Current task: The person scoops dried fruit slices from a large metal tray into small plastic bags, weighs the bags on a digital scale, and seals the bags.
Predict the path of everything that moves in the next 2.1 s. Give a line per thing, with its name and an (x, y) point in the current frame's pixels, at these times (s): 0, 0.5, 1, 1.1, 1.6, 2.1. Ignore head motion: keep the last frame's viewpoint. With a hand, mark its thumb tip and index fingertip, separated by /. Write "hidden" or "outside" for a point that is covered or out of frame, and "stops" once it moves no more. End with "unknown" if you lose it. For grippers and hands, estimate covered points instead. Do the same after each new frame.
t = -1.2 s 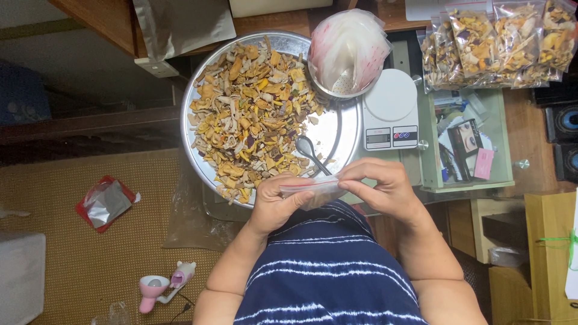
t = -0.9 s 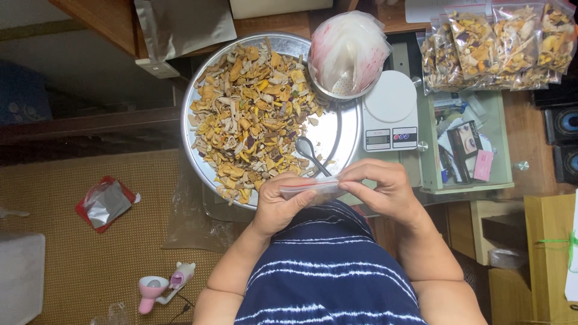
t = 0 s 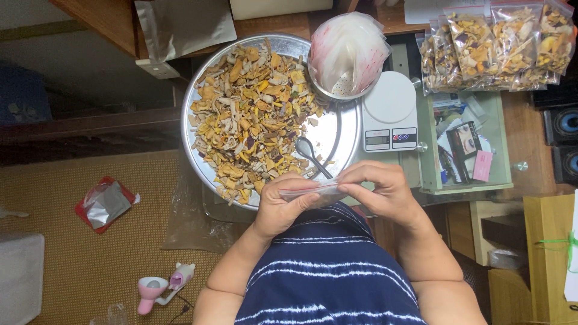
small clear zip bag of dried fruit: (315, 193) (314, 192) (314, 190) (314, 190) (324, 173) (314, 153)
left hand: (320, 197)/(317, 184) (320, 194)/(318, 185) (319, 191)/(318, 185) (319, 190)/(317, 186) (317, 207)/(313, 174) (316, 180)/(307, 174)
right hand: (340, 186)/(339, 188) (338, 185)/(336, 186) (338, 185)/(335, 187) (338, 186)/(336, 187) (351, 158)/(353, 154) (319, 173)/(321, 157)

